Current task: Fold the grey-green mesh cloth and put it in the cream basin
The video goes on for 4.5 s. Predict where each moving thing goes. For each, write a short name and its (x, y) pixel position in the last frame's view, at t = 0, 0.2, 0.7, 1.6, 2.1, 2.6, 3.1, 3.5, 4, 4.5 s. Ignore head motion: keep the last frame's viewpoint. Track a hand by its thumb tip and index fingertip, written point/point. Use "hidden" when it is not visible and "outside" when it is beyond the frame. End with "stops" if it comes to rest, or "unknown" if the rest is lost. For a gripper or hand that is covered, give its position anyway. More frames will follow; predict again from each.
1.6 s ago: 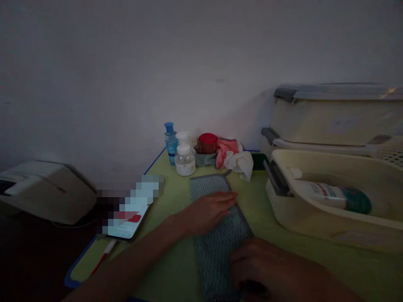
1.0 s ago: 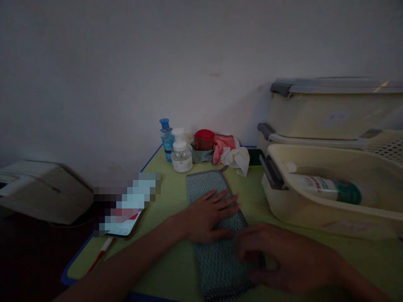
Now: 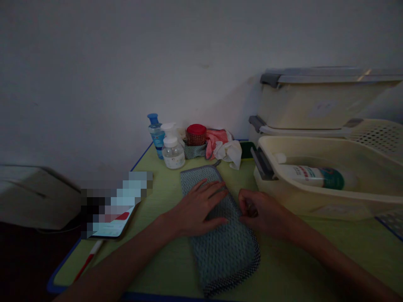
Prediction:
left hand: (228, 223)/(228, 193) (229, 228)/(231, 198) (229, 233)/(233, 200) (232, 241)/(236, 202) (223, 236)/(231, 198) unknown
right hand: (246, 217)/(246, 213) (248, 218)/(247, 216) (239, 213)/(243, 208) (243, 208)/(237, 208) (232, 215)/(227, 217) (247, 225)/(237, 228) (236, 211)/(240, 211) (239, 213)/(242, 212) (237, 283)/(235, 270) (247, 277)/(240, 284)

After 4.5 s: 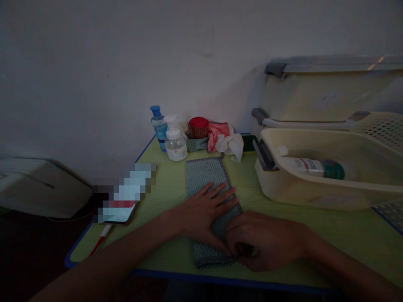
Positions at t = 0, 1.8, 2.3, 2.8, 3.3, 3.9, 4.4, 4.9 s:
grey-green mesh cloth: (215, 208) (233, 210) (233, 211) (228, 217) (228, 213) (226, 212) stops
left hand: (230, 255)/(239, 201) (224, 224)/(244, 204) (215, 185)/(214, 184) (211, 197)/(210, 184) (209, 184)/(210, 164) (206, 181)/(212, 182) stops
right hand: (246, 258)/(239, 264) (233, 186)/(230, 185) (234, 188)/(232, 188) (236, 190)/(230, 192) (239, 187)/(236, 190) (239, 187)/(234, 190) (241, 187)/(235, 188) (240, 186)/(235, 186)

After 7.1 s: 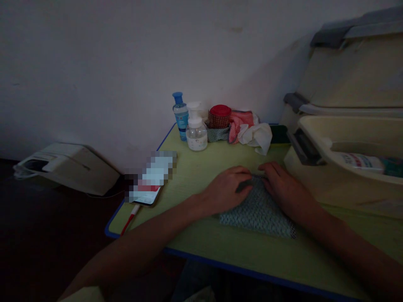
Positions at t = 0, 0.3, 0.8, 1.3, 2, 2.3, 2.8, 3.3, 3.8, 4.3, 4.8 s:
grey-green mesh cloth: (255, 206) (256, 204) (248, 187) (243, 185) (241, 185) (241, 186) (241, 186) (241, 184) (243, 182) (242, 182) (233, 183)
left hand: (249, 186)/(254, 181) (267, 220)/(262, 185) (260, 213)/(258, 179) (251, 203)/(253, 173) (240, 207)/(233, 164) (237, 210)/(232, 165) (238, 210)/(232, 165) (259, 215)/(242, 170) (248, 193)/(242, 168) (250, 186)/(242, 167) (256, 185)/(238, 163)
right hand: (268, 178)/(258, 173) (268, 178)/(257, 174) (260, 176)/(248, 169) (230, 193)/(229, 168) (238, 208)/(238, 174) (241, 209)/(242, 173) (245, 194)/(242, 173) (239, 192)/(236, 167) (246, 190)/(244, 170) (247, 191)/(247, 185) (246, 197)/(238, 189)

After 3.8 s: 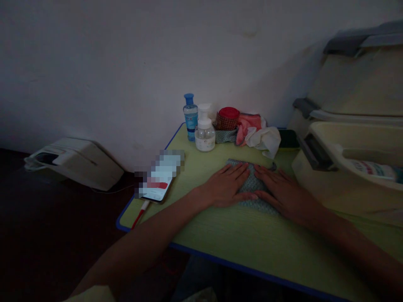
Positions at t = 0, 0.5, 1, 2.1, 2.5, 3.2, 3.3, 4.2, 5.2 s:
grey-green mesh cloth: (251, 185) (250, 184) (240, 184) (233, 184) (233, 181) (236, 176) stops
left hand: (257, 195)/(250, 170) (259, 189)/(250, 169) (264, 188)/(246, 165) (248, 205)/(250, 175) (270, 209)/(258, 177) (250, 202)/(256, 182) (250, 202)/(256, 182) (254, 203)/(256, 180) (248, 178)/(255, 172)
right hand: (254, 192)/(251, 172) (256, 193)/(254, 188) (254, 199)/(245, 191) (261, 193)/(250, 188) (261, 192)/(250, 191) (266, 198)/(260, 202) (266, 199)/(260, 202) (264, 200)/(255, 200) (264, 194)/(253, 196)

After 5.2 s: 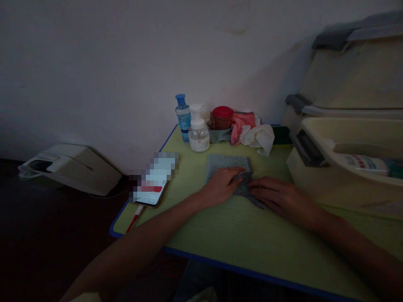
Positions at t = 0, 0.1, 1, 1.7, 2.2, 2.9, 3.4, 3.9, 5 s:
grey-green mesh cloth: (230, 176) (230, 176) (229, 174) (228, 174) (229, 176) (229, 176) (229, 176) (235, 179) (243, 185)
left hand: (242, 177)/(249, 171) (243, 177)/(249, 171) (239, 171)/(236, 178) (243, 172)/(247, 176) (256, 211)/(252, 176) (256, 213)/(252, 177) (253, 191)/(247, 167) (243, 184)/(237, 163) (246, 188)/(236, 164)
right hand: (258, 193)/(248, 195) (257, 192)/(248, 195) (245, 189)/(247, 192) (244, 189)/(235, 186) (258, 187)/(252, 189) (260, 194)/(250, 199) (259, 189)/(246, 188) (258, 182)/(248, 171) (249, 198)/(248, 167)

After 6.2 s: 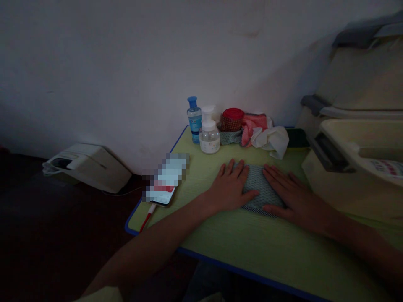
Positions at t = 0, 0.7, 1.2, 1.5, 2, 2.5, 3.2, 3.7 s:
grey-green mesh cloth: (255, 190) (256, 189) (255, 187) (256, 185) (255, 178) (256, 172) (254, 170) (252, 171)
left hand: (260, 193)/(248, 166) (257, 186)/(249, 164) (243, 175)/(231, 148) (244, 173)/(241, 168) (242, 162)/(238, 159) (248, 163)/(247, 160) (244, 163)/(249, 163) (243, 162)/(248, 164)
right hand: (262, 206)/(259, 170) (262, 206)/(259, 170) (260, 203)/(263, 170) (261, 202)/(261, 169) (266, 185)/(271, 161) (271, 181)/(269, 171) (272, 182)/(274, 180) (271, 183)/(269, 177)

